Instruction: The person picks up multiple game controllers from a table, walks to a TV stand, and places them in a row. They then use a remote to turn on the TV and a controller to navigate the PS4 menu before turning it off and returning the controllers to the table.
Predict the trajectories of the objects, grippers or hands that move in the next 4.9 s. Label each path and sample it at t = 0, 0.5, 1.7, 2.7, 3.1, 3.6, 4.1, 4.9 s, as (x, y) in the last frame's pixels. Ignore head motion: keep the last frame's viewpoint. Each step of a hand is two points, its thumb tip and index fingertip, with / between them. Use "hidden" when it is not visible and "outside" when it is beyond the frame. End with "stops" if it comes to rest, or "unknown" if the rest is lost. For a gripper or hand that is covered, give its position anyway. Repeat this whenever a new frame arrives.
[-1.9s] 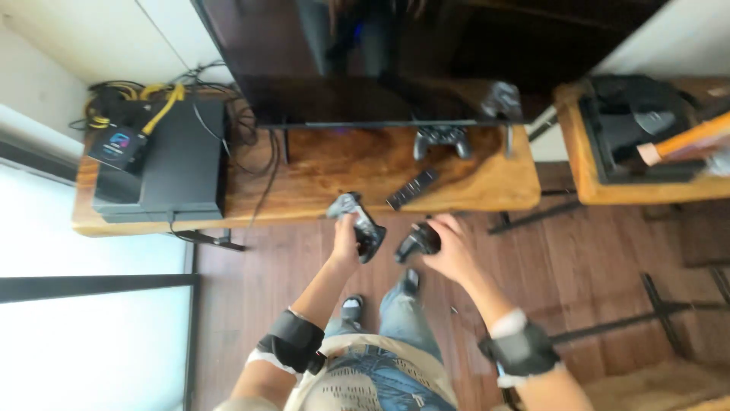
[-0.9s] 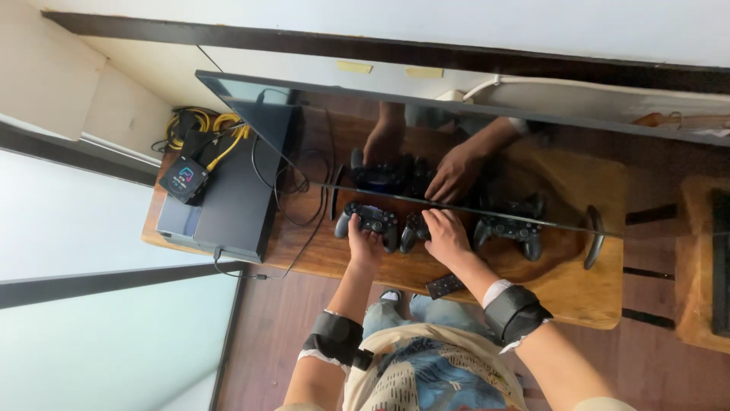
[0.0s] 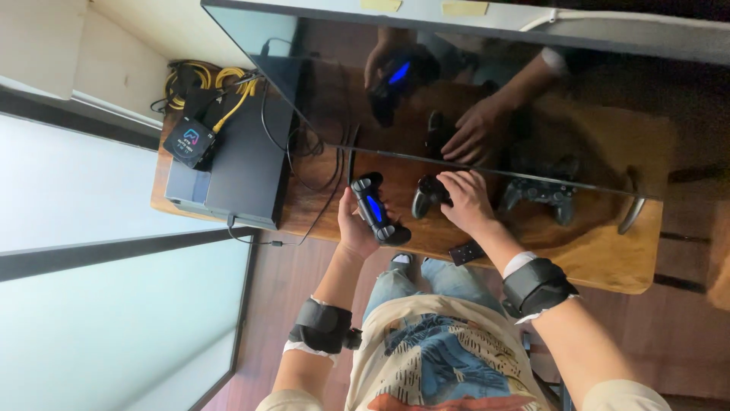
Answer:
black game controller with blue light bar: (378, 210) (393, 208) (381, 207) stops
black TV remote: (468, 251) (468, 251) (481, 240) (460, 285) (477, 293) (481, 298) (472, 292) (463, 287)
left hand: (342, 188)/(376, 192) (357, 197)/(389, 193) (360, 198)/(379, 199) (369, 199)/(382, 201) (382, 211)/(382, 210) (394, 228)/(384, 211) (392, 231)/(388, 217) (364, 229)/(345, 201)
right hand: (443, 204)/(439, 177) (421, 257)/(424, 223) (466, 249)/(472, 231) (463, 246)/(454, 251) (482, 264)/(480, 256) (482, 269)/(482, 264) (470, 262)/(468, 259) (460, 256)/(458, 255)

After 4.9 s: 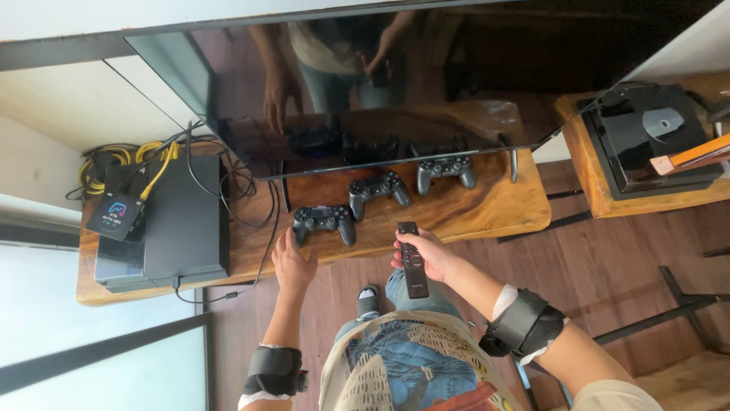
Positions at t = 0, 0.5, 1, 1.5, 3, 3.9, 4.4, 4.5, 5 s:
black game controller with blue light bar: (323, 221) (322, 222) (323, 223) (324, 223) (314, 241) (310, 234) stops
black TV remote: (412, 260) (412, 250) (405, 247) (410, 255) (447, 223) (459, 224) (473, 227) (477, 226) (483, 232)
left hand: (314, 249)/(289, 228) (313, 248)/(291, 234) (313, 248)/(292, 237) (316, 248)/(294, 238) (298, 252)/(280, 235) (299, 243)/(286, 233) (297, 233)/(287, 230) (300, 231)/(290, 228) (290, 244)/(277, 231)
right hand: (400, 234)/(398, 236) (400, 246)/(398, 241) (394, 249)/(393, 243) (398, 241)/(396, 238) (439, 203)/(437, 199) (452, 203)/(448, 199) (466, 207)/(464, 202) (471, 205)/(469, 202) (481, 210)/(479, 206)

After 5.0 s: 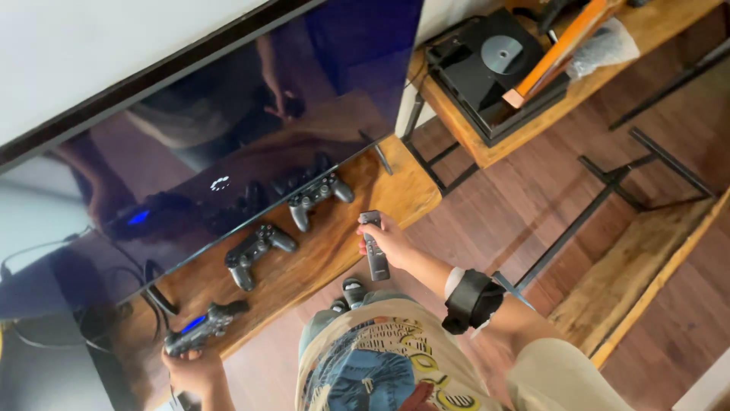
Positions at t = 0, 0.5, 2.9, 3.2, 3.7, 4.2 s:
black game controller with blue light bar: (205, 326) (205, 322) (220, 304) (214, 303) (214, 298) (214, 295)
black TV remote: (374, 245) (384, 255) (360, 226) (366, 247) (372, 253) (372, 233)
left hand: (194, 345)/(173, 340) (194, 343)/(170, 333) (207, 333)/(200, 332) (219, 326)/(193, 331) stops
right hand: (362, 226)/(361, 220) (360, 245)/(359, 236) (339, 254)/(357, 250) (330, 263)/(350, 261) (333, 250)/(338, 250) (367, 246)/(362, 221)

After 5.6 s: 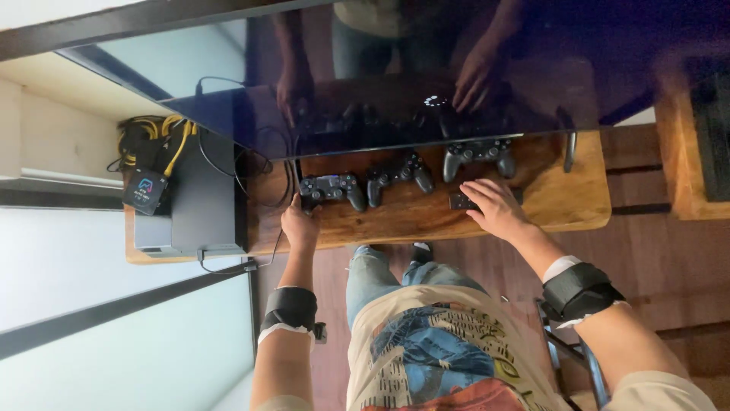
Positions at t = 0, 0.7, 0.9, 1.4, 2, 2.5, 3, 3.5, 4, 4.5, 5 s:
left hand: (319, 208)/(298, 193) (338, 213)/(305, 189) (375, 217)/(344, 187) (565, 257)/(565, 245) (660, 209)/(655, 207) (640, 178)/(622, 180) (632, 189)/(616, 191) (623, 240)/(604, 250) (666, 280)/(643, 292) outside outside
right hand: (468, 211)/(463, 185) (529, 293)/(537, 278) (555, 318)/(563, 306) (701, 357)/(711, 342) outside outside outside outside outside outside outside

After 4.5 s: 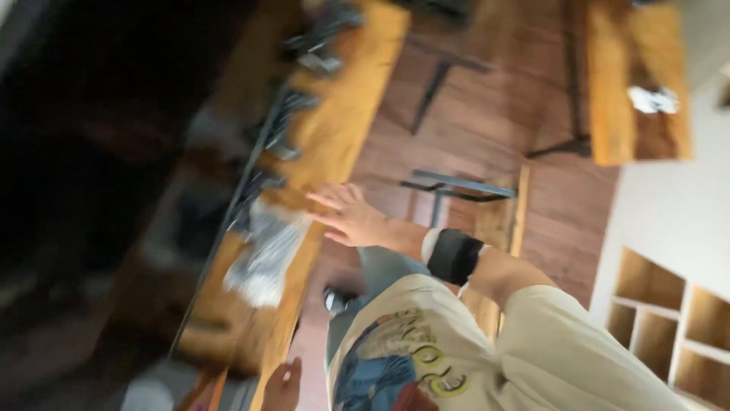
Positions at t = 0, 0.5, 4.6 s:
left hand: (300, 361)/(297, 370) (322, 276)/(320, 284) outside
right hand: (331, 237)/(308, 217) (370, 172)/(356, 161) unknown

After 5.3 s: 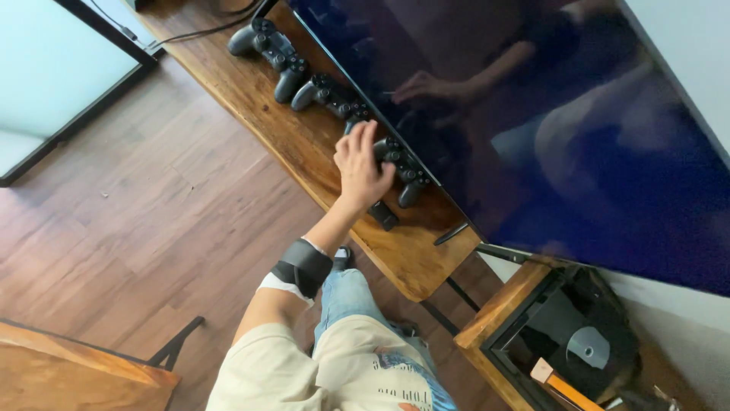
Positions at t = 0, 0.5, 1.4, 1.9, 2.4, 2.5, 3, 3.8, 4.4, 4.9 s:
black game controller: (401, 169) (400, 168) (459, 294) (420, 297) (261, 128) (263, 120) (278, 106) (285, 116) (288, 141) (251, 124)
left hand: (379, 155)/(355, 118) (374, 161)/(385, 132) (419, 296)/(451, 257) (394, 343)/(410, 273) (270, 128)/(246, 120) (270, 117)/(239, 114) (282, 103)/(244, 107) (250, 119)/(258, 64) (237, 137)/(266, 105) (207, 124)/(238, 92)

